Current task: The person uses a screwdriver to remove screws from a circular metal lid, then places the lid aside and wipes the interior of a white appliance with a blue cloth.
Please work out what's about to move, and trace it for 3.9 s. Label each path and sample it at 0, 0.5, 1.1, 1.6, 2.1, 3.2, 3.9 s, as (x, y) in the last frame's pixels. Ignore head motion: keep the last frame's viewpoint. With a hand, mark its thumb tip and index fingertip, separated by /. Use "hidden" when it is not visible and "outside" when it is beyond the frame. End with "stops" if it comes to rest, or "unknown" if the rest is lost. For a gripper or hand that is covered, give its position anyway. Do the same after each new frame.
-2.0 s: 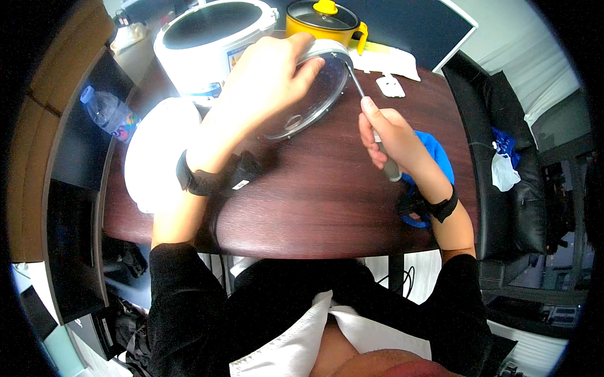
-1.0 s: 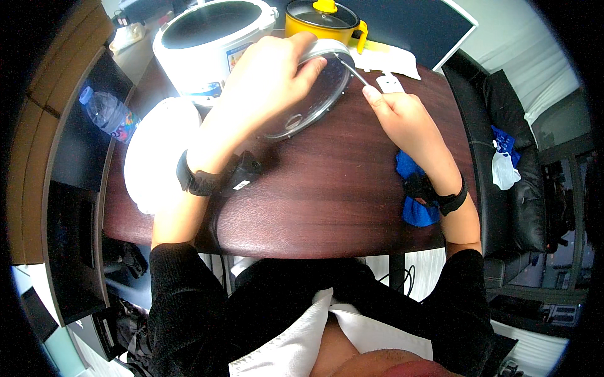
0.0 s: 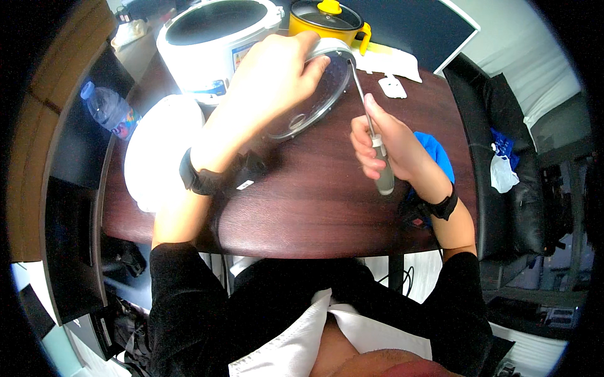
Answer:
gray-handled screwdriver: (372, 129) (386, 107) (387, 97) (368, 126) (387, 102) (376, 115) (390, 108)
right hand: (363, 95)/(373, 140) (367, 90)/(384, 117) (368, 82)/(390, 117) (359, 88)/(373, 137) (372, 85)/(390, 113) (361, 87)/(382, 132) (372, 92)/(389, 121)

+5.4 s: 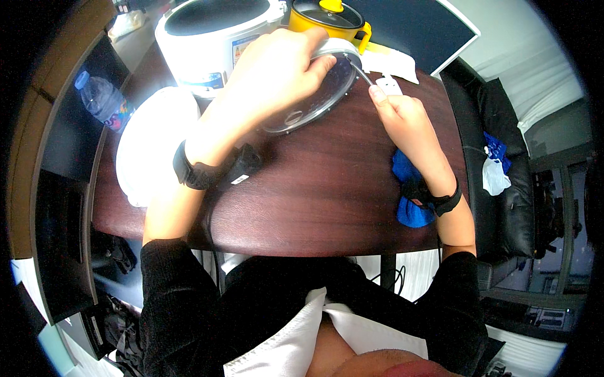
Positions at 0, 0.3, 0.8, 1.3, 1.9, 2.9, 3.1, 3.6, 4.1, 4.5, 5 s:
gray-handled screwdriver: (388, 107) (392, 100) (368, 127) (391, 111) (391, 100) (389, 100) (384, 101) (383, 123) (393, 103) (394, 110) (392, 103)
right hand: (370, 90)/(386, 118) (375, 87)/(392, 115) (363, 90)/(375, 139) (370, 96)/(388, 124) (372, 86)/(391, 116) (371, 86)/(390, 108) (366, 86)/(384, 122) (371, 97)/(389, 140) (377, 89)/(398, 114) (378, 95)/(395, 119) (375, 90)/(394, 119)

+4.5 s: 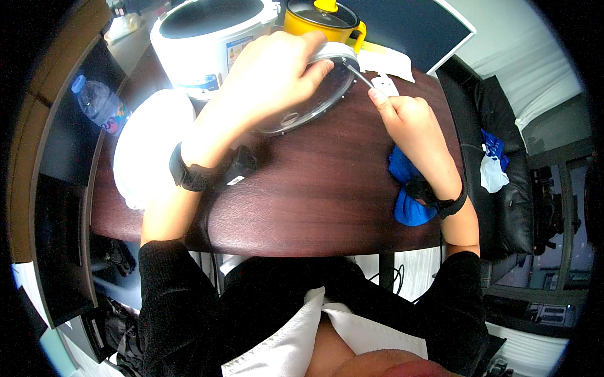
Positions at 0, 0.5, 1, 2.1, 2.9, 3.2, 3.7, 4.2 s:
gray-handled screwdriver: (389, 108) (387, 102) (376, 124) (388, 105) (376, 123) (385, 117) (383, 106) (379, 107)
right hand: (372, 94)/(390, 117) (369, 88)/(389, 118) (365, 87)/(384, 136) (370, 91)/(388, 120) (364, 88)/(386, 136) (369, 95)/(383, 134) (366, 90)/(383, 114) (362, 86)/(379, 125)

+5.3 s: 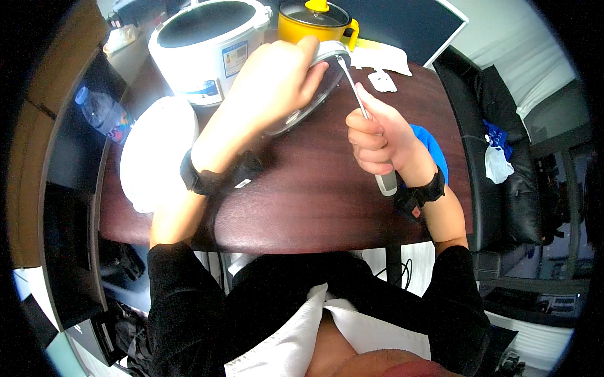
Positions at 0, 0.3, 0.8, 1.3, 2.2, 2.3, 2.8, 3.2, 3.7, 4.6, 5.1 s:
gray-handled screwdriver: (367, 123) (377, 122) (376, 96) (374, 98) (374, 99) (373, 99) (369, 107) (364, 119) (361, 129) (373, 102) (372, 104)
left hand: (326, 66)/(309, 52) (315, 60)/(301, 40) (315, 61)/(302, 42) (316, 62)/(306, 44) (320, 61)/(307, 47) (320, 62)/(306, 49) (317, 63)/(302, 53) (316, 65)/(299, 55) (316, 64)/(301, 53) (315, 63)/(300, 48) unknown
right hand: (360, 82)/(382, 127) (362, 96)/(377, 138) (357, 88)/(380, 109) (358, 93)/(376, 106) (358, 91)/(373, 106) (358, 92)/(373, 105) (352, 81)/(377, 123) (351, 82)/(371, 128) (349, 82)/(369, 129) (354, 86)/(370, 115) (353, 86)/(368, 117)

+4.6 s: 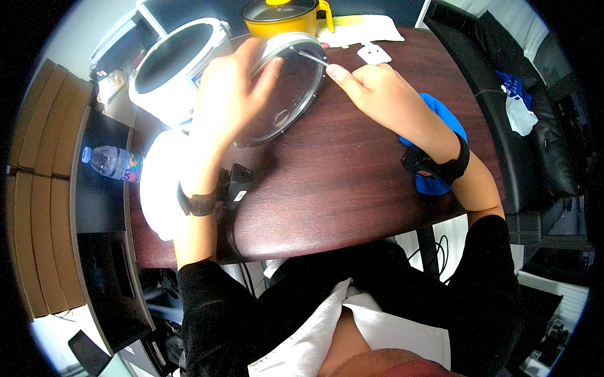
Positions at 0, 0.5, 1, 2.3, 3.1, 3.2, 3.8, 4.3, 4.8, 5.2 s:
round metal lid with white rim: (277, 90) (278, 90) (278, 90) (276, 87) (273, 80) (272, 83) (282, 81) (287, 77) (290, 72) (256, 90)
gray-handled screwdriver: (357, 83) (356, 84) (354, 83) (344, 41) (334, 30) (336, 32) (348, 31) (353, 32) (362, 34) (360, 40)
right hand: (329, 73)/(360, 96) (328, 72)/(359, 98) (326, 70)/(357, 101) (304, 51)/(317, 38) (300, 42)/(307, 35) (301, 41)/(307, 31) (314, 38)/(316, 28) (316, 38)/(318, 28) (334, 35)/(337, 33) (347, 46)/(355, 50)

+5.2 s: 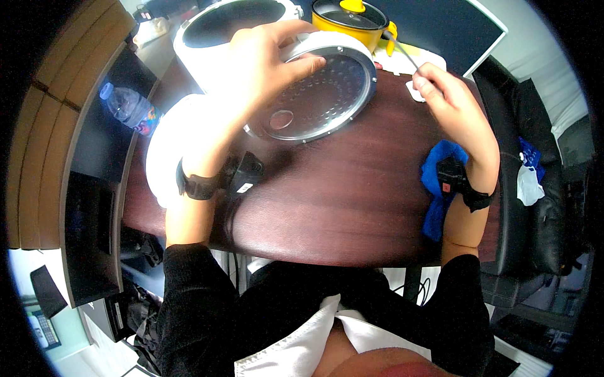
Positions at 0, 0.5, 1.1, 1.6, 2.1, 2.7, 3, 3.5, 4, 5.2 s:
round metal lid with white rim: (313, 89) (316, 89) (313, 89) (307, 97) (315, 91) (312, 91) (311, 100) (307, 102) (307, 100) (300, 99)
gray-handled screwdriver: (427, 80) (406, 94) (392, 105) (389, 122) (380, 134) (402, 124) (401, 112) (398, 112) (382, 139) (393, 108)
left hand: (318, 62)/(311, 29) (325, 61)/(320, 31) (331, 61)/(311, 33) (327, 71)/(312, 41) (329, 67)/(312, 36) (327, 65)/(305, 33) (326, 72)/(314, 40) (326, 73)/(315, 43) (327, 73)/(318, 49) (321, 71)/(312, 41)
right hand: (414, 81)/(417, 87) (397, 92)/(400, 95) (379, 89)/(396, 122) (373, 102)/(392, 138) (369, 106)/(380, 152) (381, 110)/(389, 139) (381, 108)/(403, 128) (375, 109)/(397, 127) (366, 105)/(387, 153) (373, 109)/(391, 116)

